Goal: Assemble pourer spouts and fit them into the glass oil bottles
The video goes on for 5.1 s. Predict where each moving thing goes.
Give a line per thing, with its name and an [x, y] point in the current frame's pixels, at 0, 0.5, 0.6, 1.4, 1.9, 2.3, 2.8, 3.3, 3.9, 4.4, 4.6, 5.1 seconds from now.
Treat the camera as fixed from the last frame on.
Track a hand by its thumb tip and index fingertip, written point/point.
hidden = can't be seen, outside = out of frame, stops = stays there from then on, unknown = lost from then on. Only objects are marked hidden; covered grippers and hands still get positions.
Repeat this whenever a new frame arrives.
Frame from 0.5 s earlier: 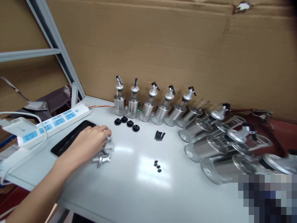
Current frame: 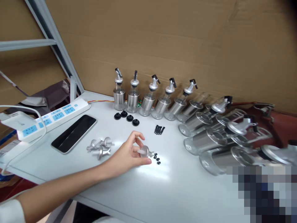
silver pourer spout body: [145, 152] [142, 141] [142, 141] [144, 148] [144, 148] [148, 152] [152, 157] [152, 158] [153, 156] stops
left hand: [152, 157]/[143, 144] [151, 143]/[141, 143] [149, 142]/[145, 145] [147, 155]/[149, 155] [148, 156]/[145, 146] [151, 162]/[149, 145] [154, 169]/[152, 149] [154, 171]/[153, 151] [155, 171]/[154, 150] [152, 164]/[159, 149] [150, 163]/[156, 148] [151, 158]/[153, 152]

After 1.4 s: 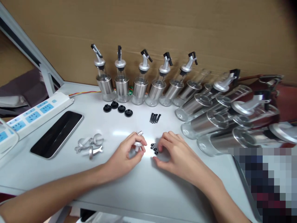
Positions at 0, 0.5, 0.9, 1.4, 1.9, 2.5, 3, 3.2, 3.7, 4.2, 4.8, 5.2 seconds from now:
silver pourer spout body: [138, 142] [139, 141] [144, 145] [147, 150] [148, 151] [148, 150] [149, 150] [147, 150] [149, 149] [150, 146] [154, 139] [151, 139]
small black spout tip: hidden [160, 145] [162, 140] [156, 142] [156, 143] [157, 142] [160, 147] [159, 146] [161, 150] [162, 152] hidden hidden
black ribbed rubber stopper: [107, 108] [107, 108] [107, 108] [107, 108] [107, 108] [107, 108] [107, 108] [107, 108] [107, 108] [107, 108] [123, 118] [139, 137]
left hand: [143, 149]/[145, 148] [144, 150]/[139, 139] [148, 156]/[144, 137] [151, 164]/[148, 142] [151, 165]/[149, 144] [152, 166]/[150, 143] [148, 160]/[155, 141] [146, 159]/[151, 140] [146, 153]/[149, 144] [111, 112]/[112, 107] [119, 120]/[118, 117] [131, 140]/[131, 138]
right hand: [157, 156]/[162, 155] [162, 147]/[161, 148] [163, 142]/[158, 140] [160, 144]/[152, 141] [159, 144]/[149, 142] [158, 142]/[151, 141] [162, 147]/[154, 144] [160, 147]/[153, 144] [162, 152]/[151, 142] [161, 153]/[156, 144] [163, 138]/[161, 136] [158, 138]/[158, 137]

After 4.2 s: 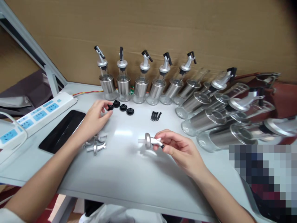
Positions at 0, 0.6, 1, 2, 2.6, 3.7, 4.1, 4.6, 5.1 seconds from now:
silver pourer spout body: [151, 141] [155, 134] [153, 135] [152, 140] [150, 144] [150, 151] [151, 155] [146, 155] [149, 162]
small black spout tip: [162, 146] hidden hidden hidden hidden hidden hidden [149, 160] [150, 168]
black ribbed rubber stopper: [110, 107] [125, 115] [139, 132] [141, 138] [141, 141] [145, 148] [145, 153] [145, 146] [148, 152]
left hand: [114, 111]/[114, 106] [121, 118]/[120, 115] [134, 136]/[134, 134] [137, 144]/[139, 137] [137, 145]/[142, 143] [142, 155]/[145, 154] [148, 162]/[144, 153] [144, 154]/[145, 145] [147, 162]/[148, 152]
right hand: [162, 147]/[157, 139] [163, 133]/[162, 132] [159, 134]/[159, 133] [158, 139]/[158, 137] [153, 149]/[155, 144] [148, 154]/[150, 152] [151, 153]/[144, 152] [147, 151]/[147, 155] [154, 155]/[152, 151]

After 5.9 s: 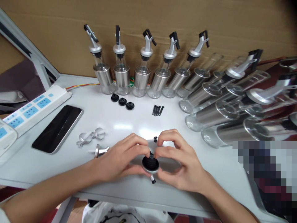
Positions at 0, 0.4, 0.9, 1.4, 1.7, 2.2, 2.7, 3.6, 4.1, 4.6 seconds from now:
silver pourer spout body: [151, 171] [153, 177] [152, 175] [150, 159] [149, 149] [150, 143] [145, 140] [148, 142] [150, 144] [151, 145]
small black spout tip: [154, 181] [156, 191] [155, 188] [148, 174] [156, 150] [150, 131] [141, 128] [147, 130] [150, 132] [151, 133]
black ribbed rubber stopper: [150, 162] [151, 166] [151, 164] [152, 149] [151, 150] [149, 153] [144, 148] [144, 149] [146, 151] [147, 153]
black plastic spout lever: [161, 110] [161, 110] [161, 110] [161, 110] [161, 110] [161, 110] [161, 110] [168, 126] [166, 123] [157, 131]
left hand: [153, 173]/[150, 160] [155, 177]/[152, 166] [154, 175]/[152, 167] [145, 156]/[151, 151] [143, 147]/[147, 143] [148, 158]/[148, 142] [143, 150]/[143, 142] [143, 152]/[155, 146] [147, 156]/[154, 142] [149, 159]/[156, 150]
right hand: [158, 161]/[154, 160] [159, 165]/[155, 163] [158, 165]/[155, 164] [155, 155]/[157, 154] [153, 154]/[151, 145] [152, 152]/[148, 145] [156, 138]/[161, 127] [169, 130]/[167, 132] [173, 128]/[171, 130] [164, 137]/[161, 139]

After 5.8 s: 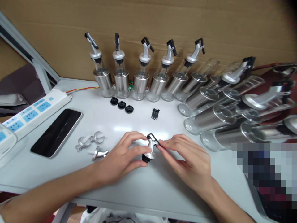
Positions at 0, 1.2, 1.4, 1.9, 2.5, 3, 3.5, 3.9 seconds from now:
small black spout tip: [149, 138] [140, 141] [140, 140] [139, 140] [140, 147] [140, 152] [139, 150] [140, 152]
black ribbed rubber stopper: [146, 159] [147, 164] [147, 163] [146, 162] [157, 157] [162, 157] [163, 151] [164, 153]
black plastic spout lever: [155, 138] [147, 143] [147, 142] [146, 142] [148, 144] [146, 147] [146, 144] [145, 145]
left hand: [145, 161]/[151, 152] [145, 169]/[147, 155] [143, 167]/[146, 153] [144, 164]/[145, 155] [140, 155]/[145, 146] [144, 158]/[148, 149] [143, 156]/[143, 149] [145, 160]/[141, 151]
right hand: [161, 146]/[159, 149] [153, 160]/[149, 154] [152, 157]/[150, 153] [149, 161]/[149, 149] [155, 158]/[149, 147] [157, 159]/[147, 149] [159, 154]/[151, 141] [159, 156]/[152, 141]

